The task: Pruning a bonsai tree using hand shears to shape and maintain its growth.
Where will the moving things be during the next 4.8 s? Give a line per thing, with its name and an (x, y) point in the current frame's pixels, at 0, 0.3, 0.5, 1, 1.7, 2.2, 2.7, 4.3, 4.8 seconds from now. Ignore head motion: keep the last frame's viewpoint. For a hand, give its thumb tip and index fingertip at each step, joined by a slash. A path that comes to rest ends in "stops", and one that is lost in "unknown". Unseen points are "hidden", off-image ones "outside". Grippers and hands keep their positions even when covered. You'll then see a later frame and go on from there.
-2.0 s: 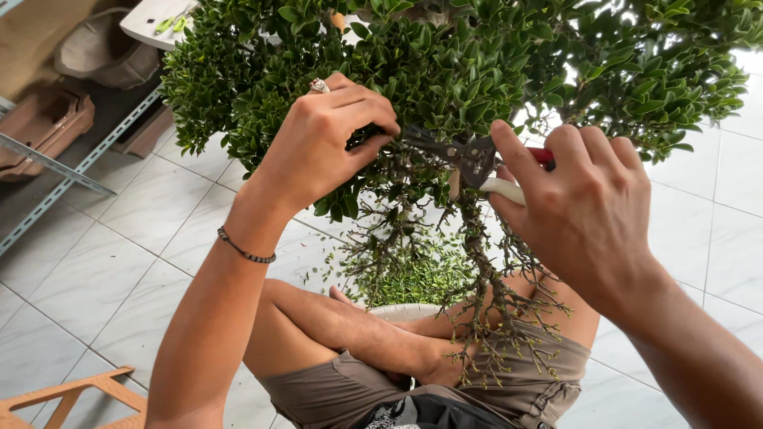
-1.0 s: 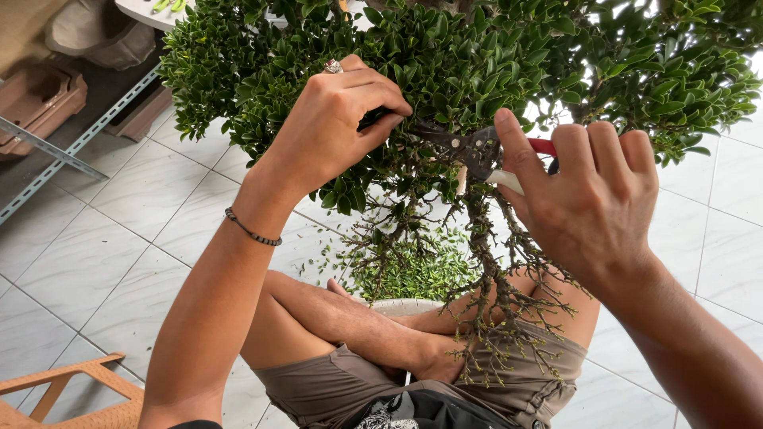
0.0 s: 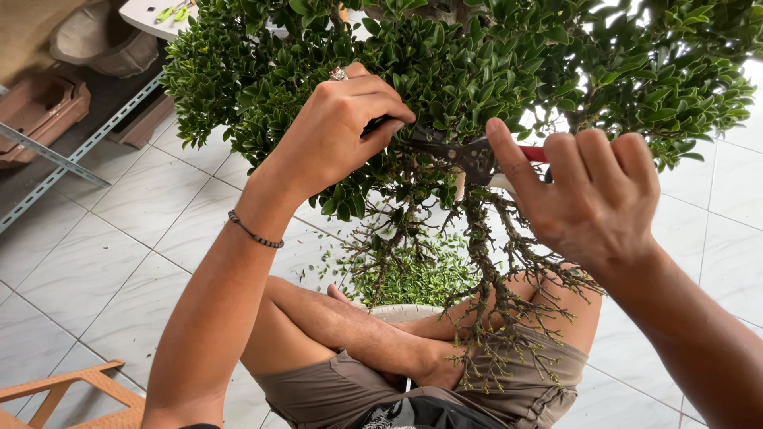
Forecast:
pruning shears with red and white handles: (480, 161) (484, 151) (485, 158) (485, 157) (487, 154) (633, 207) (689, 361) (590, 411) (558, 403)
left hand: (403, 122)/(412, 118) (402, 124)/(411, 119) (402, 125)/(410, 122) (397, 127)/(408, 122) (389, 133)/(396, 130) (393, 147)/(400, 147) (389, 115)/(397, 138) (377, 147)/(374, 161) (359, 212)/(352, 220)
right hand: (540, 121)/(492, 114) (491, 142)/(504, 106) (493, 157)/(505, 112) (501, 173)/(506, 131) (488, 168)/(502, 168) (622, 228)/(626, 197) (675, 363)/(665, 383) (583, 400)/(567, 388) (549, 409)/(552, 387)

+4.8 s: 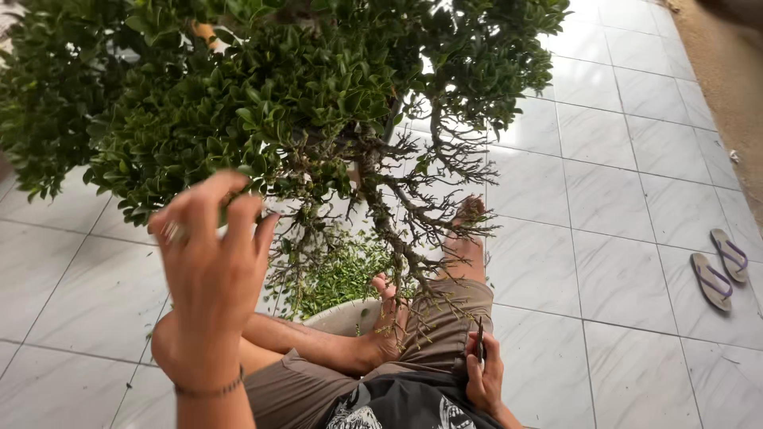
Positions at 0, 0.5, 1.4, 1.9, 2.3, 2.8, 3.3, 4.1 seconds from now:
pruning shears with red and white handles: (479, 348) (471, 338) (476, 340) (606, 353) (601, 259) (623, 106) (715, 38) (483, 162)
left hand: (263, 202)/(256, 210) (173, 310)/(190, 310) (199, 294)/(184, 285) (292, 166)/(292, 156) (388, 111)/(401, 87) (338, 148)/(330, 122) (308, 133)/(306, 101) (255, 144)/(259, 119)
right hand: (473, 355)/(473, 337) (465, 346)/(464, 333) (470, 350)/(471, 336) (585, 335)/(567, 351) (598, 278)/(580, 249) (641, 95)/(604, 129) (752, 6)/(698, 43) (492, 164)/(474, 140)

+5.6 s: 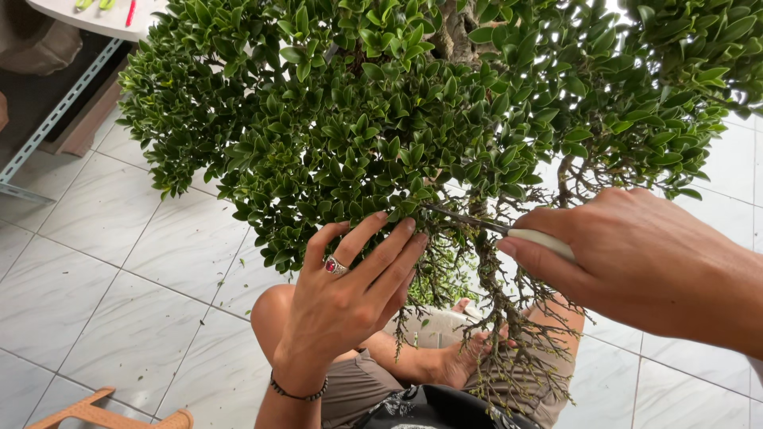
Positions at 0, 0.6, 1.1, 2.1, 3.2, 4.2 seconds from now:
pruning shears with red and white handles: (501, 230) (499, 228) (530, 237) (496, 211) (496, 190) (502, 165)
left hand: (409, 262)/(423, 236) (413, 263)/(426, 239) (412, 262)/(417, 228) (410, 232)/(402, 211) stops
right hand: (505, 250)/(541, 269) (500, 248)/(557, 276) (533, 252)/(542, 250) (497, 229)/(528, 209) (517, 214)/(502, 154) (524, 195)/(499, 127)

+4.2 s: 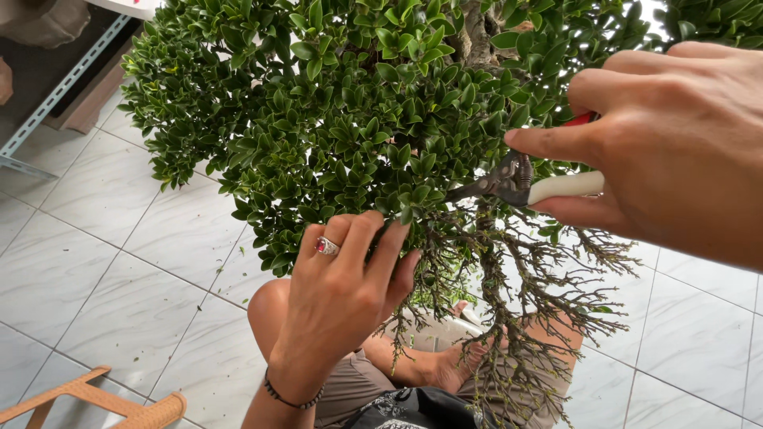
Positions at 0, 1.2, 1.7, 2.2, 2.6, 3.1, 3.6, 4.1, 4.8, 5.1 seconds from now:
pruning shears with red and white handles: (515, 180) (479, 176) (471, 183) (527, 226) (534, 276) (488, 258) (491, 263) (503, 277) (515, 285) (492, 272)
left hand: (411, 246)/(403, 223) (393, 243)/(405, 219) (394, 246)/(404, 221) (397, 243)/(401, 226) (416, 217)/(431, 204) (415, 212)/(424, 194) (415, 216)/(438, 194) (407, 218)/(452, 206) (442, 216)/(445, 192) (423, 208)/(442, 186)
right hand: (536, 213)/(515, 139) (492, 215)/(482, 140) (489, 205)/(500, 159) (545, 267)/(541, 188) (539, 300)/(538, 294) (493, 279)/(526, 308) (499, 285)/(530, 314) (512, 302)/(528, 321) (528, 315)/(523, 283) (500, 300)/(505, 273)

